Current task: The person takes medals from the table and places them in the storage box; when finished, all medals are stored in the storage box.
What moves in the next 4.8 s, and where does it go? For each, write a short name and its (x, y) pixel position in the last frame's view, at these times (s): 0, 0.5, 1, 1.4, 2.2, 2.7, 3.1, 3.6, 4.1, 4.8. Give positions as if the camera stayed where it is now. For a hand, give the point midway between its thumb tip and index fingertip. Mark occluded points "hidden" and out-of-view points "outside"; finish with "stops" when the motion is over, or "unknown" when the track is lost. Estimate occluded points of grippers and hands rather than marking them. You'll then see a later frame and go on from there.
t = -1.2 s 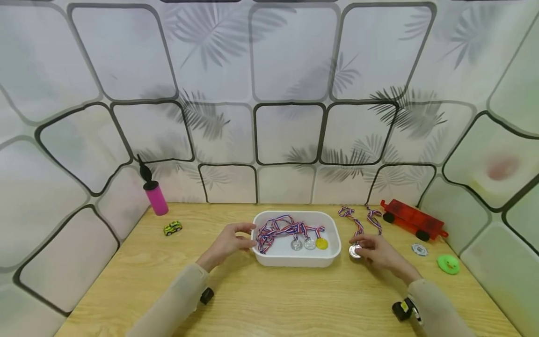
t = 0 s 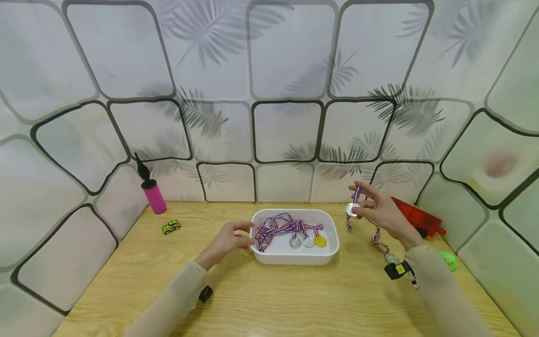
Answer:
silver medal with striped ribbon: (352, 210) (350, 194) (339, 193) (329, 202) (309, 216) (292, 226) (281, 228) (269, 233) (262, 235) (261, 239)
right hand: (351, 195) (350, 179) (340, 178) (326, 188) (304, 202) (288, 213) (277, 215) (269, 230) (262, 234) (262, 236)

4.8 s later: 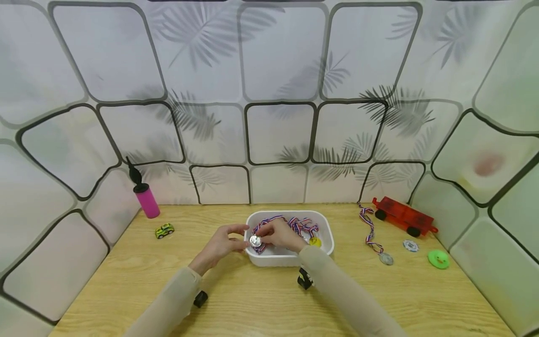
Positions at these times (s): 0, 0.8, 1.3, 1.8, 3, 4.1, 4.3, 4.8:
right hand: (257, 238) (276, 231) (297, 228) (324, 223) (374, 240) (380, 259) (379, 260) (376, 244)

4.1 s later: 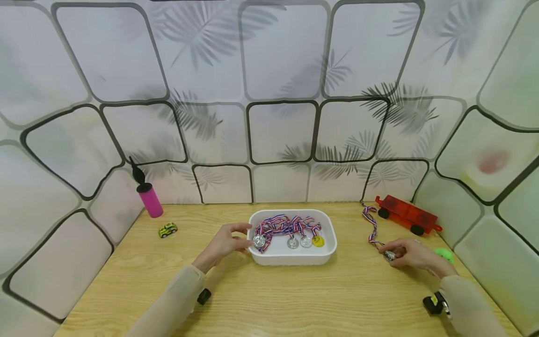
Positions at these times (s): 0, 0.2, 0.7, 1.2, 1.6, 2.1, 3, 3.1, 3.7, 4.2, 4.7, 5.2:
silver medal with striped ribbon: (389, 255) (389, 257) (384, 247) (376, 235) (371, 217) (368, 203) (352, 173) (348, 172) (325, 183) (302, 195) (287, 205) (279, 218)
right hand: (383, 257) (382, 258) (379, 243) (373, 229) (369, 209) (365, 200) (349, 167) (346, 165) (322, 175) (298, 190) (284, 199) (275, 215)

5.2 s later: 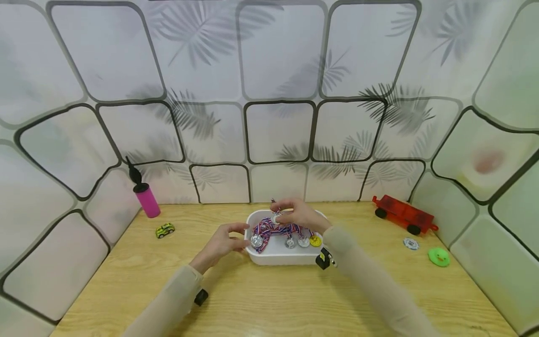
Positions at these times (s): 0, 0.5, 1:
silver medal with striped ribbon: (277, 218) (274, 232) (275, 242)
right hand: (273, 215) (271, 230) (275, 240)

